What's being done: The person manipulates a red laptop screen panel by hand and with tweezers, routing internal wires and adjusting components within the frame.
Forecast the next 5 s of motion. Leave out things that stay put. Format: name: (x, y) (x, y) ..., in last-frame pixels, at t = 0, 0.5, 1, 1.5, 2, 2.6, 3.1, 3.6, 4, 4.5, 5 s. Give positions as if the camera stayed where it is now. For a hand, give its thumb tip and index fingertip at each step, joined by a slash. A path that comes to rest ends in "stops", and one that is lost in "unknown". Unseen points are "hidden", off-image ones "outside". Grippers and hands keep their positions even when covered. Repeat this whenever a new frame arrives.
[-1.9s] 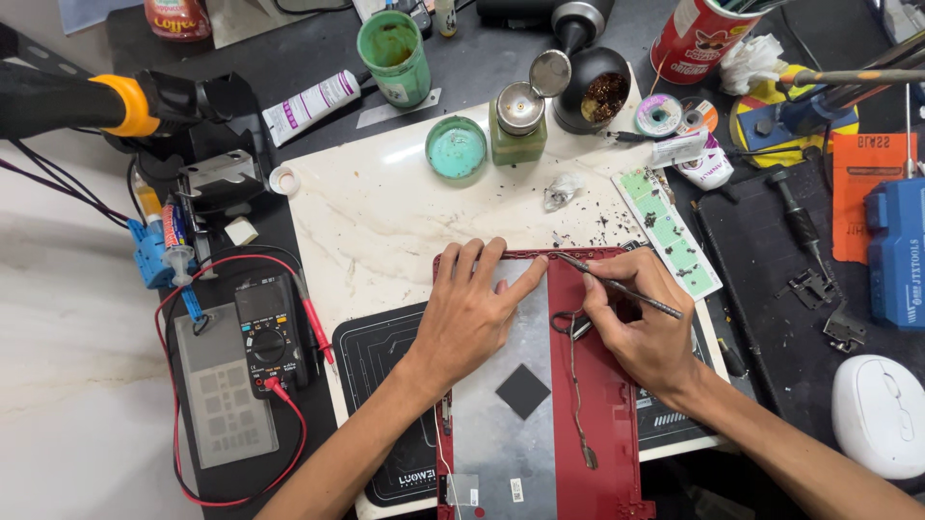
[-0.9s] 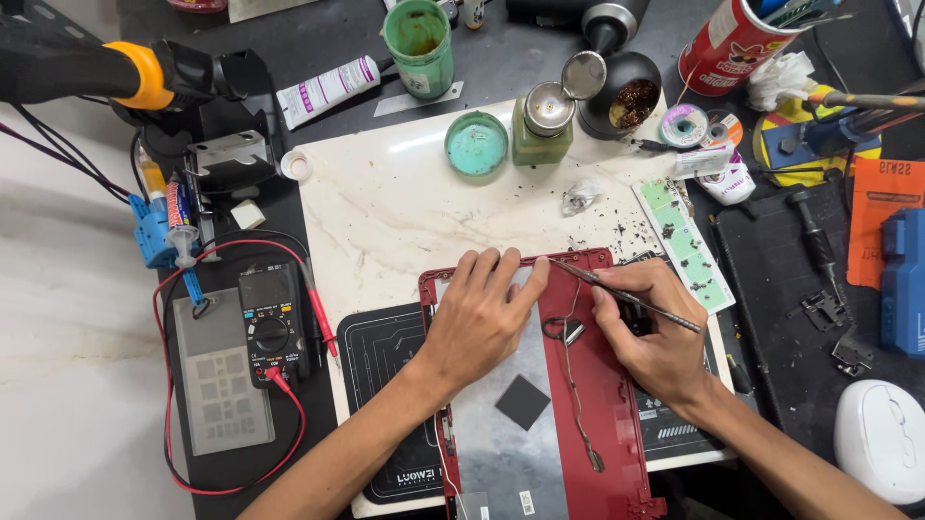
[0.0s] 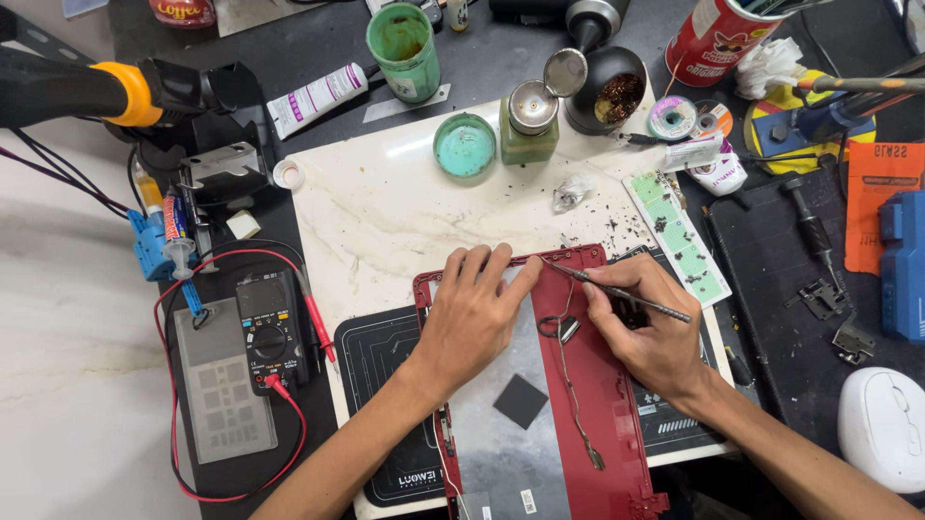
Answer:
thin metal precision tool: (617, 292) (620, 286) (625, 282) (633, 281) (634, 283) (633, 279) stops
left hand: (509, 299)/(531, 258) (507, 299)/(533, 258) (510, 298)/(543, 253) (510, 296)/(544, 254) (508, 299)/(540, 255) (512, 295)/(546, 257) (516, 296)/(551, 258) (530, 259)/(540, 245) (553, 246)/(543, 240) (553, 245)/(542, 237) (549, 244)/(543, 232)

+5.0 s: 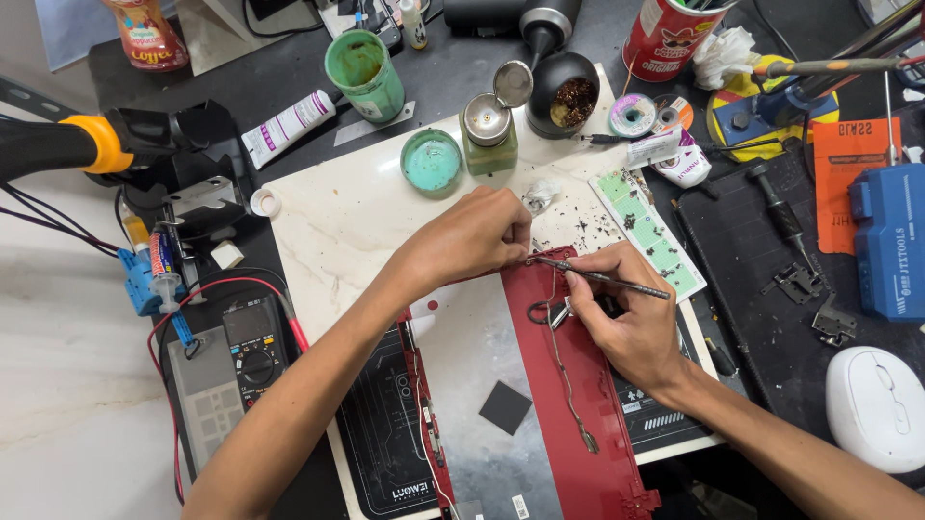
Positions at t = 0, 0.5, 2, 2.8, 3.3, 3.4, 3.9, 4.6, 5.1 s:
thin metal precision tool: (601, 277) (602, 275) (608, 270) (617, 278) (619, 274) (620, 273) (628, 277) (628, 280) (619, 277)
flat black pry tool: hidden hidden hidden hidden (496, 252) (475, 229) (486, 237) (446, 205) (501, 241)
left hand: (521, 253)/(514, 242) (521, 244)/(513, 244) outside (507, 302)/(504, 291) (510, 271)/(476, 241) (491, 260)/(457, 225) (489, 244)/(510, 215) (467, 216)/(478, 210) (522, 258)/(521, 245)
right hand: (572, 280)/(578, 269) (572, 277)/(578, 265) (580, 275)/(587, 265) (584, 282)/(594, 268) (584, 279)/(594, 266) (585, 279)/(596, 264) (590, 281)/(602, 268) stops

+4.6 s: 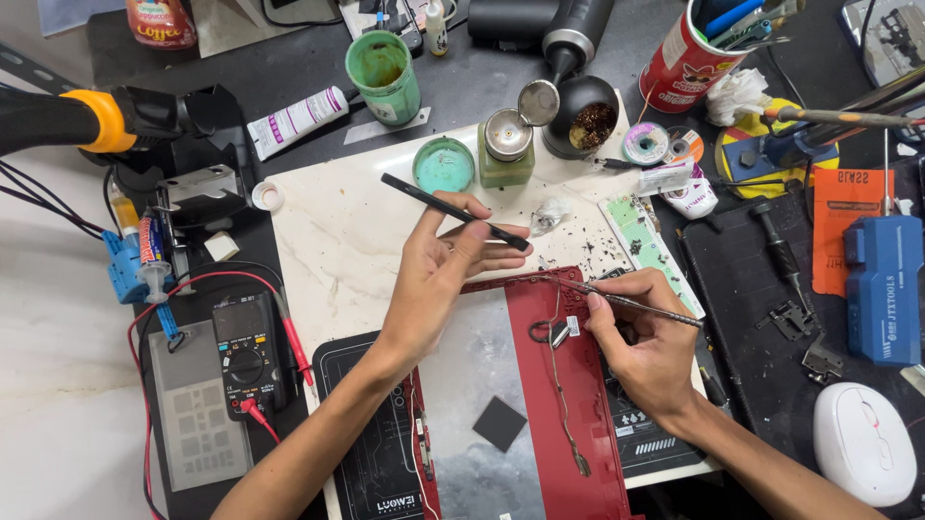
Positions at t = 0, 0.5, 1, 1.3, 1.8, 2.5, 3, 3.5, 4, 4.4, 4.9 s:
flat black pry tool: (455, 212) (506, 252) (514, 265) (511, 265) (514, 267) (524, 274) (513, 273) (514, 272) (522, 282) stops
left hand: (477, 225)/(487, 220) (526, 271)/(526, 258) (527, 277)/(529, 268) (527, 278)/(529, 269) (526, 278)/(529, 269) (528, 285)/(536, 266) (529, 282)/(532, 268) (529, 279)/(533, 268) (531, 287)/(539, 269) stops

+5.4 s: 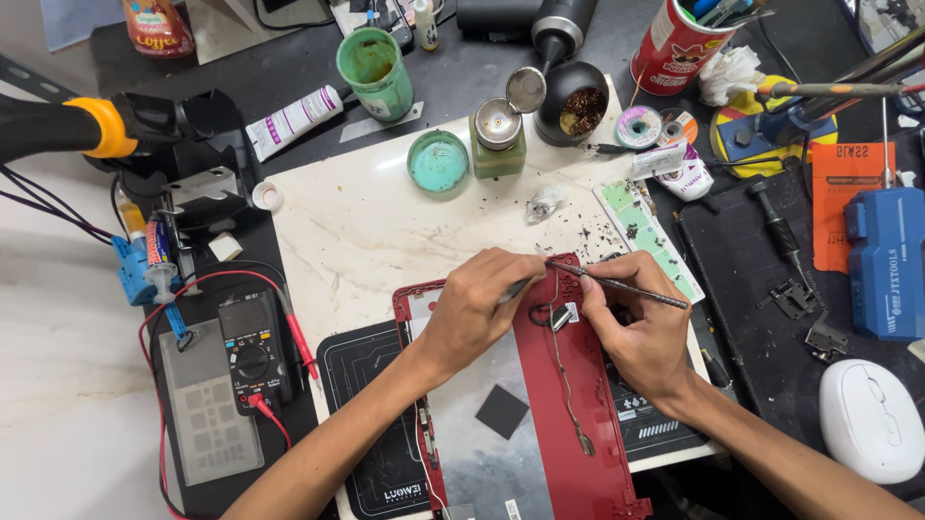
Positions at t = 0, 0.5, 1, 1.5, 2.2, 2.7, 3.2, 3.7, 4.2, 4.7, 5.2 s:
flat black pry tool: (517, 286) (489, 248) (498, 257) (505, 269) (510, 273) (502, 268) (509, 276) stops
left hand: (535, 282)/(540, 268) (518, 255)/(520, 248) (525, 263)/(527, 255) (532, 270)/(534, 256) (534, 274)/(538, 261) stops

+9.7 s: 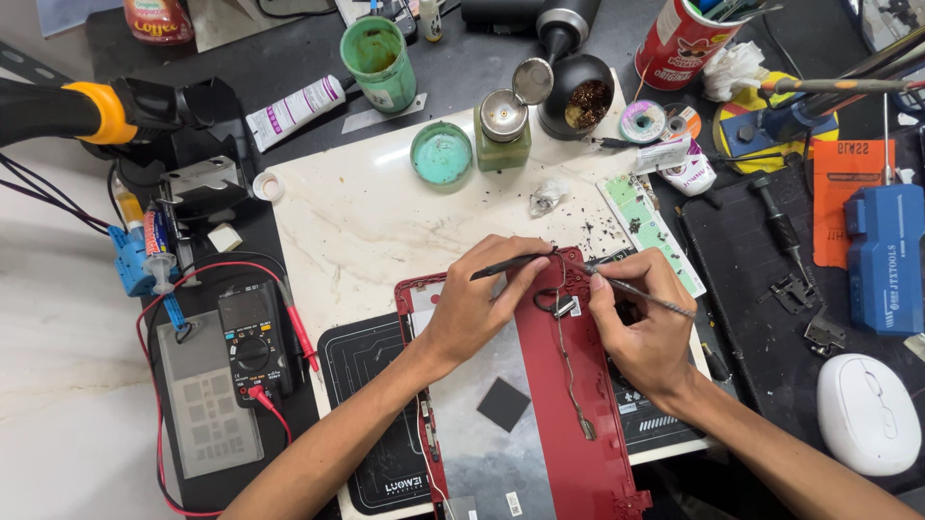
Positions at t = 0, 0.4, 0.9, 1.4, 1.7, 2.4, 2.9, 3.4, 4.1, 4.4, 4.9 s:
red laptop screen panel: (512, 402) (512, 402) (512, 402) (512, 402) (512, 402) (512, 402) (512, 402) (512, 402) (514, 410) (507, 413) (510, 421)
thin metal precision tool: (630, 289) (637, 290) (632, 289) (633, 289) (632, 290) (632, 292) (631, 290) (629, 291) (676, 253) (601, 323) (560, 328)
flat black pry tool: (510, 264) (510, 266) (506, 272) (538, 324) (544, 324) (541, 316) (539, 319) (537, 315) (523, 290) (515, 286) (506, 288)
thin display cable with connector: (562, 344) (562, 344) (562, 344) (564, 344) (566, 350) (551, 346) (543, 356) (557, 349) (560, 358) (560, 358) (570, 373)
left hand: (542, 267)/(546, 249) (541, 266)/(545, 251) (539, 268)/(543, 255) (531, 312)/(550, 293) (558, 328)/(565, 295) (537, 318)/(553, 281) (533, 327)/(549, 291) (540, 315)/(556, 279) (513, 265)/(522, 251) (502, 261)/(511, 246) (494, 258)/(501, 245)
right hand: (594, 277)/(608, 275) (598, 279)/(615, 277) (597, 280)/(614, 279) (597, 280)/(614, 280) (596, 280)/(612, 280) (598, 281)/(612, 281) (596, 279)/(610, 279) (594, 279)/(609, 279) (661, 241)/(640, 254) (574, 326)/(603, 315) (550, 333)/(554, 312)

